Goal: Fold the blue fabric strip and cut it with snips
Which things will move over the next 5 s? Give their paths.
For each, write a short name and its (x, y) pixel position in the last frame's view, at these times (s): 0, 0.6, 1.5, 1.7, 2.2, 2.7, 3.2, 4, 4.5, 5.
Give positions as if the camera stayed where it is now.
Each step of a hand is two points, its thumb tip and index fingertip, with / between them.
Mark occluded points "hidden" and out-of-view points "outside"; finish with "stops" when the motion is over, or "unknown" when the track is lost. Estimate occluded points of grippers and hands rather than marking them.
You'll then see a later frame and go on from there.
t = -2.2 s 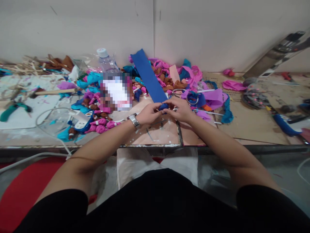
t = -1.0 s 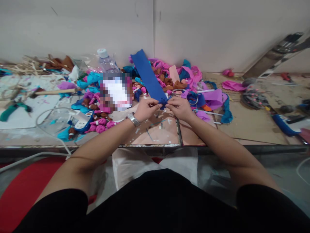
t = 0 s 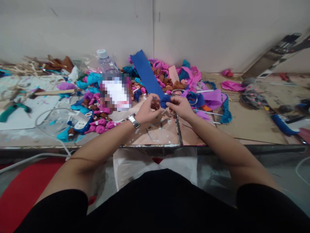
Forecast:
small knotted blue fabric bundle: (164, 103) (164, 103) (164, 103) (164, 103) (165, 104) (163, 104) (161, 103) (163, 104) (162, 107) (160, 108)
left hand: (164, 111)/(159, 101) (164, 111)/(160, 100) (165, 108)/(158, 111) (165, 109)/(160, 112) (165, 109)/(162, 113) (165, 108)/(160, 113) (164, 106)/(161, 109) (163, 102)/(158, 109) (164, 102)/(161, 108) (164, 106)/(163, 108)
right hand: (165, 103)/(169, 106) (165, 104)/(168, 107) (164, 108)/(168, 110) (164, 107)/(167, 110) (165, 107)/(168, 111) (163, 109)/(165, 101) (166, 109)/(162, 109) (165, 110)/(164, 110) (166, 113)/(163, 113) (163, 115)/(162, 113)

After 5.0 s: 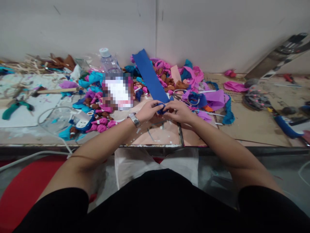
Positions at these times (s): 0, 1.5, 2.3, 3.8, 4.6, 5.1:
left hand: (166, 106)/(164, 108) (164, 112)/(164, 101) (165, 109)/(163, 102) (167, 109)/(164, 110) (165, 109)/(164, 104) (166, 108)/(163, 104)
right hand: (164, 115)/(163, 113) (164, 110)/(165, 105) (165, 106)/(168, 109) (168, 106)/(167, 107) stops

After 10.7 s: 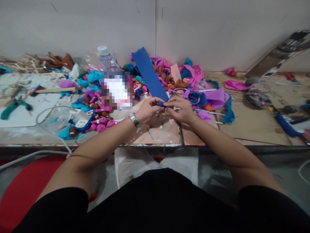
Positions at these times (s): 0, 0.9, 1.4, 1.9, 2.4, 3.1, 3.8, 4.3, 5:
small knotted blue fabric bundle: (161, 104) (163, 105) (162, 104) (162, 104) (162, 105) (161, 104) (164, 101) (167, 101) (167, 104)
left hand: (165, 110)/(163, 103) (167, 110)/(166, 104) (165, 109)/(164, 103) (167, 109)/(163, 103) (168, 110)/(165, 104) (167, 108)/(164, 102) (164, 105)/(159, 97) (165, 106)/(160, 103) (167, 110)/(164, 110)

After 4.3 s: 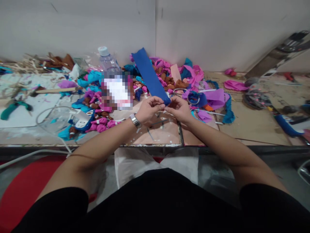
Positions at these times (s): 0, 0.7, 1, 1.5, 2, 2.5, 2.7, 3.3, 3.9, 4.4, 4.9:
small knotted blue fabric bundle: (167, 102) (167, 104) (170, 107) (170, 111) (172, 106) (171, 106) (172, 104) (159, 99) (137, 84) stops
left hand: (165, 106)/(160, 104) (167, 110)/(164, 110) (168, 111)/(164, 111) (170, 114)/(166, 116) (168, 110)/(165, 112) (168, 114)/(165, 114) (163, 129)/(165, 123) (134, 169)/(136, 169) stops
right hand: (164, 110)/(168, 104) (166, 110)/(165, 108) (166, 112)/(163, 110) (166, 117)/(165, 115) (166, 110)/(166, 109) (165, 111)/(165, 110) (166, 108)/(165, 108) (152, 105)/(154, 103) (136, 88)/(134, 86) (146, 81)/(150, 73) (149, 85)/(152, 71)

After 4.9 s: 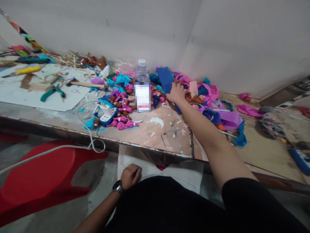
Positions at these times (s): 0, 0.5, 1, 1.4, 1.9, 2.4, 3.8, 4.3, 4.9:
long blue fabric strip: (170, 88) (182, 87) (191, 92) (176, 110) (179, 107) (195, 110) (171, 117) (174, 117) (174, 117)
pink-handled snips: hidden hidden hidden hidden hidden hidden (195, 115) (195, 114) (216, 110)
left hand: (139, 170)/(141, 171) (142, 173)/(146, 173) (176, 107)/(174, 101) (178, 100)/(174, 102) (183, 100)/(180, 98) (186, 103)/(187, 105) (171, 126)/(172, 124) (179, 148)/(183, 136) (165, 143)/(168, 131)
right hand: (168, 95)/(173, 83) (184, 83)/(181, 83) (194, 89)/(189, 89) (176, 111)/(178, 112) (194, 95)/(186, 107) unknown

